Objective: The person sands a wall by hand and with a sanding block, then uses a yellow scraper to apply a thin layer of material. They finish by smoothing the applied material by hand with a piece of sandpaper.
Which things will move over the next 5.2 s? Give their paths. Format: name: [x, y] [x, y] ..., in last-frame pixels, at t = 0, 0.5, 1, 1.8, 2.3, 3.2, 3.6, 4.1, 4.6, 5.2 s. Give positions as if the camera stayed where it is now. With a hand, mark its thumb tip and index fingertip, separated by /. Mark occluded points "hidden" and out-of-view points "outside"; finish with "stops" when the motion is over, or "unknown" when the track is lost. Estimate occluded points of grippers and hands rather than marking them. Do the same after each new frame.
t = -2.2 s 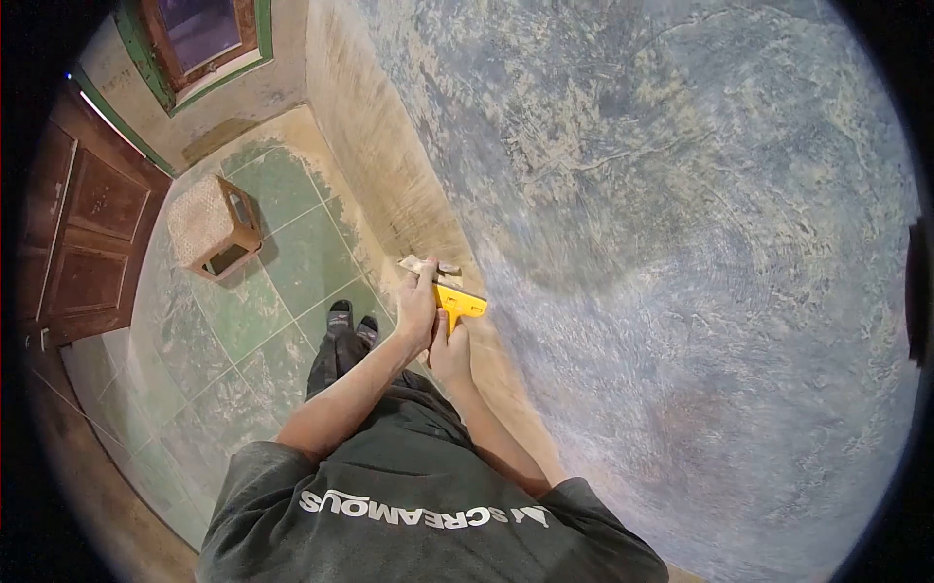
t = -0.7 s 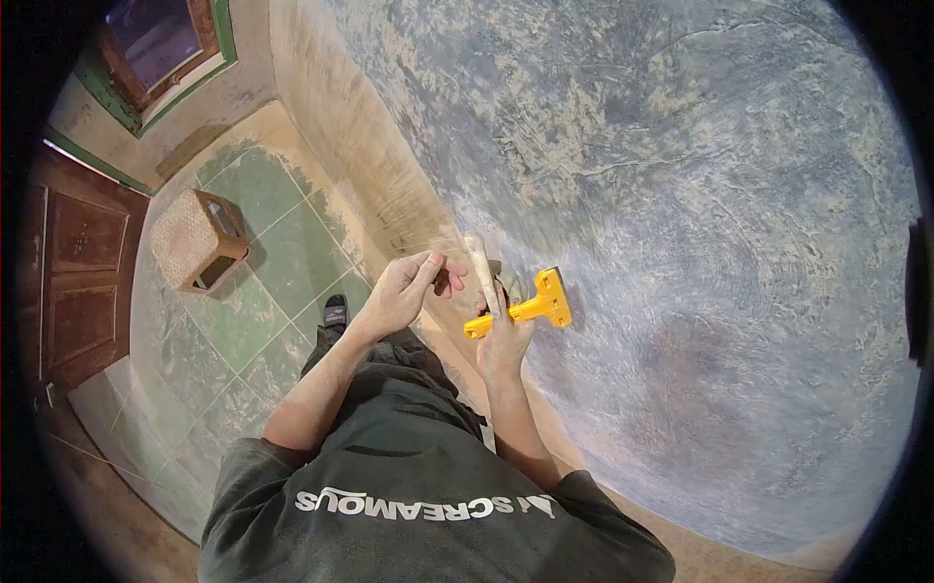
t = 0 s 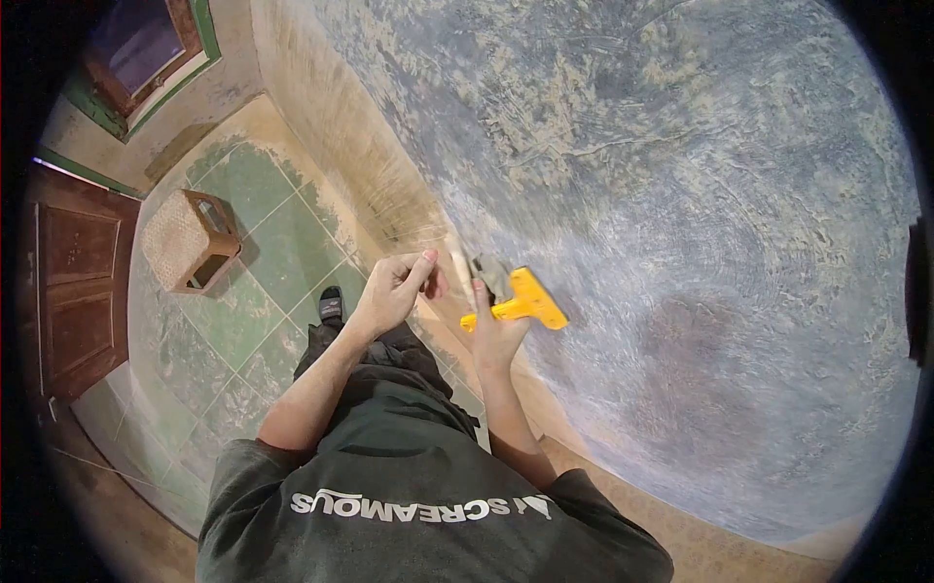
yellow scraper: [524, 305] [517, 295] [493, 291] [473, 340] [477, 317] [480, 325] [467, 328] [486, 344] hidden hidden
curled piece of sandpaper: [463, 273] [452, 287] [461, 261] [492, 191] [495, 189] [510, 206] [496, 185] [494, 181] [498, 185] [515, 181]
left hand: [440, 270]/[440, 282] [445, 278]/[428, 247] [454, 271]/[469, 249] [539, 231]/[506, 183] [547, 231]/[514, 185] [552, 245]/[523, 204] [546, 223]/[509, 182] [544, 223]/[509, 182] [545, 228]/[516, 185] [558, 220]/[531, 174]
right hand: [477, 285]/[489, 277] [475, 285]/[479, 281] [473, 287]/[468, 293] [467, 335]/[469, 342] [468, 325]/[469, 330] [475, 337]/[478, 333] [474, 342]/[476, 340] stops

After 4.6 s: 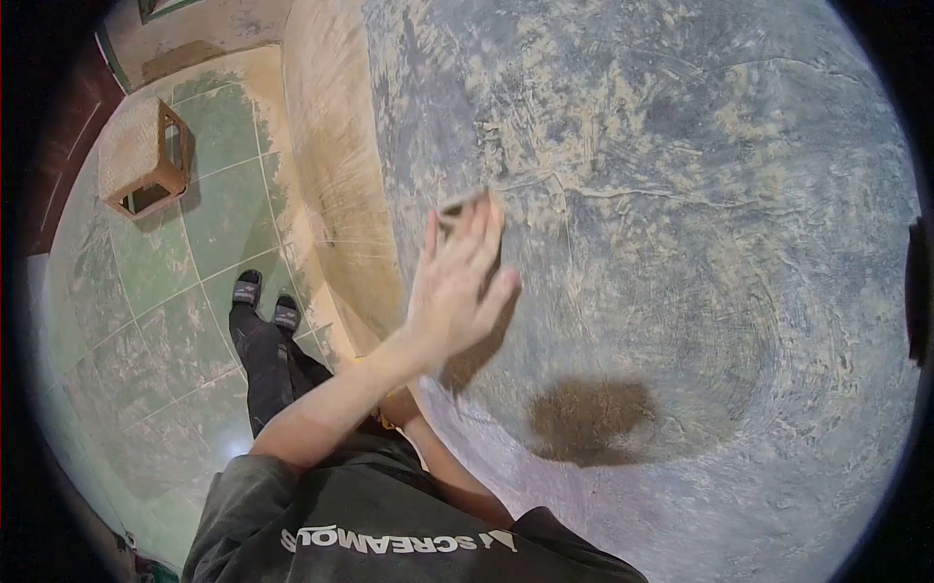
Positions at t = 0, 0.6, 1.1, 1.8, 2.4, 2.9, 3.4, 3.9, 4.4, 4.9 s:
yellow scraper: hidden hidden [393, 386] [396, 378] [394, 387] [393, 374] [390, 371] [371, 423] [397, 382] [394, 382]
curled piece of sandpaper: [470, 206] [496, 205] [491, 183] [490, 176] [499, 197] [496, 172] [498, 141] [492, 224] [497, 206] [496, 191]
left hand: [510, 279]/[492, 213] [531, 272]/[518, 202] [533, 254]/[514, 192] [538, 251]/[517, 187] [544, 276]/[521, 205] [540, 250]/[519, 180] [549, 231]/[519, 153] [526, 329]/[522, 246] [524, 295]/[530, 223] [523, 278]/[524, 216]

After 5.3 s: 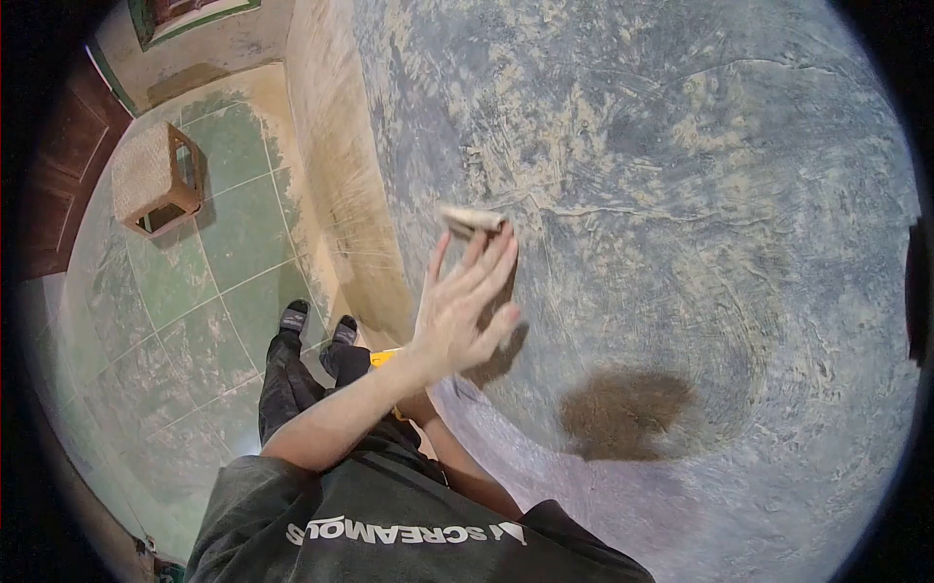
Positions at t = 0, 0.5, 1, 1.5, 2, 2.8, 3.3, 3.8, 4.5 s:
curled piece of sandpaper: [476, 220] [473, 225] [476, 229] [479, 232] [481, 235] [482, 243] [483, 247] [481, 198] [500, 246]

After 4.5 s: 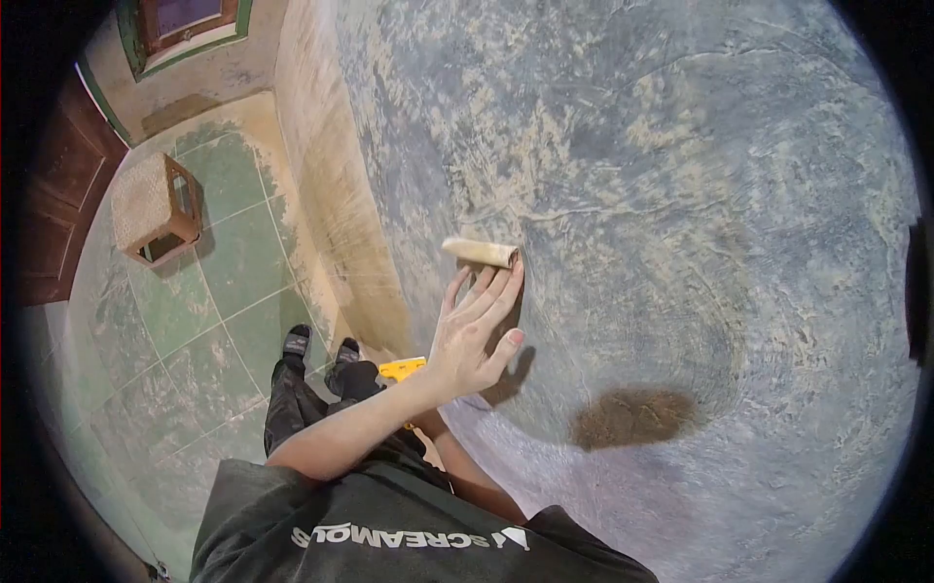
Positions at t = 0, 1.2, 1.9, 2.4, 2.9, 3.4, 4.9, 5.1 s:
curled piece of sandpaper: [483, 254] [478, 199] [477, 172] [491, 200] [492, 202] [482, 199] [524, 199] [503, 212]
left hand: [516, 312]/[517, 252] [498, 247]/[506, 204] [498, 178]/[479, 146] [501, 198]/[477, 187] [526, 210]/[465, 131] [517, 214]/[437, 124] [559, 211]/[477, 146] [538, 216]/[461, 155]

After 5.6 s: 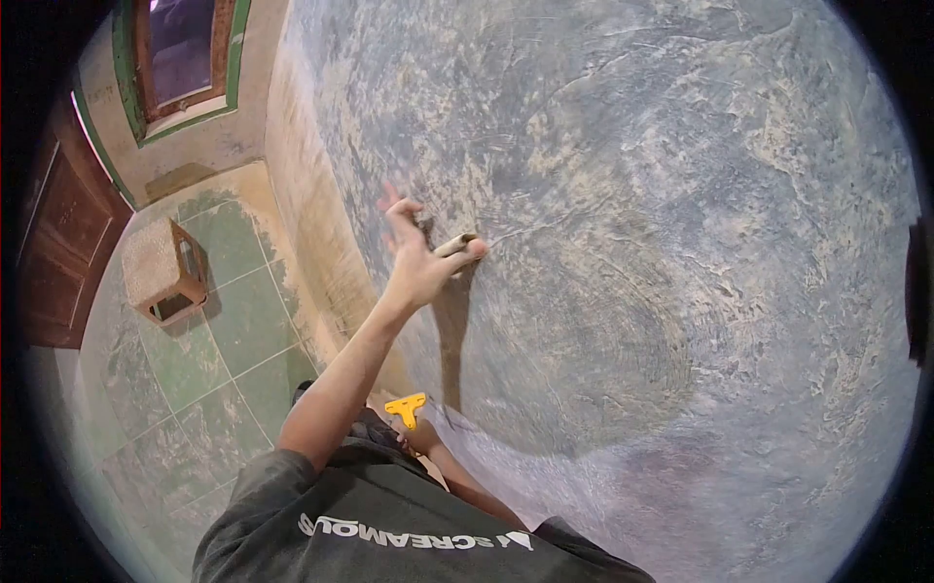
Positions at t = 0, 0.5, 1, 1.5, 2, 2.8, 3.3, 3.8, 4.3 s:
yellow scraper: [407, 410] [406, 406] [410, 399] [400, 418] [401, 433] [407, 446] [373, 418] [351, 406] [353, 398]
curled piece of sandpaper: [457, 245] [473, 237] [441, 255] [394, 297] [388, 354] [447, 481] [376, 421] [324, 337] [306, 301]
left hand: [485, 242]/[422, 204] [498, 241]/[433, 197] [461, 255]/[410, 227] [412, 291]/[402, 305] [410, 351]/[412, 364] [398, 432]/[413, 472] [348, 370]/[354, 411] [322, 304]/[326, 320] [316, 277]/[316, 304]
right hand: [395, 423]/[403, 424] [396, 417]/[404, 420] [397, 414]/[405, 423] [388, 430]/[394, 438] [388, 445]/[394, 453] [394, 456]/[394, 460] [359, 425]/[359, 431] [337, 412]/[337, 419] [336, 399]/[334, 407]

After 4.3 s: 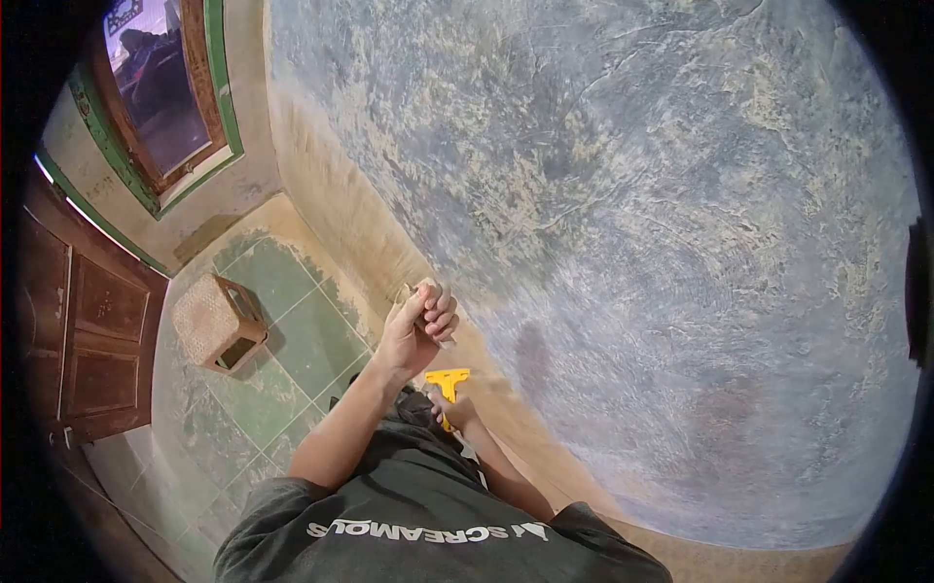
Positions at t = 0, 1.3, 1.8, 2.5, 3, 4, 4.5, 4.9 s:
yellow scraper: [448, 383] [438, 346] [460, 342] [468, 344] [480, 342] [471, 356] [476, 370] [479, 363]
curled piece of sandpaper: [417, 309] [405, 339] [425, 341] [427, 335] [485, 226] [506, 275] [463, 207] [475, 157]
left hand: [421, 287]/[426, 309] [400, 323]/[418, 331] [420, 339]/[429, 334] [431, 354]/[428, 344] [477, 263]/[473, 245] [532, 304]/[506, 267] [515, 260]/[484, 224] [524, 219]/[495, 176]
right hand: [434, 388]/[432, 397] [408, 363]/[427, 343] [429, 362]/[434, 351] [441, 360]/[444, 355] [457, 360]/[460, 358] [471, 378]/[471, 375] stops

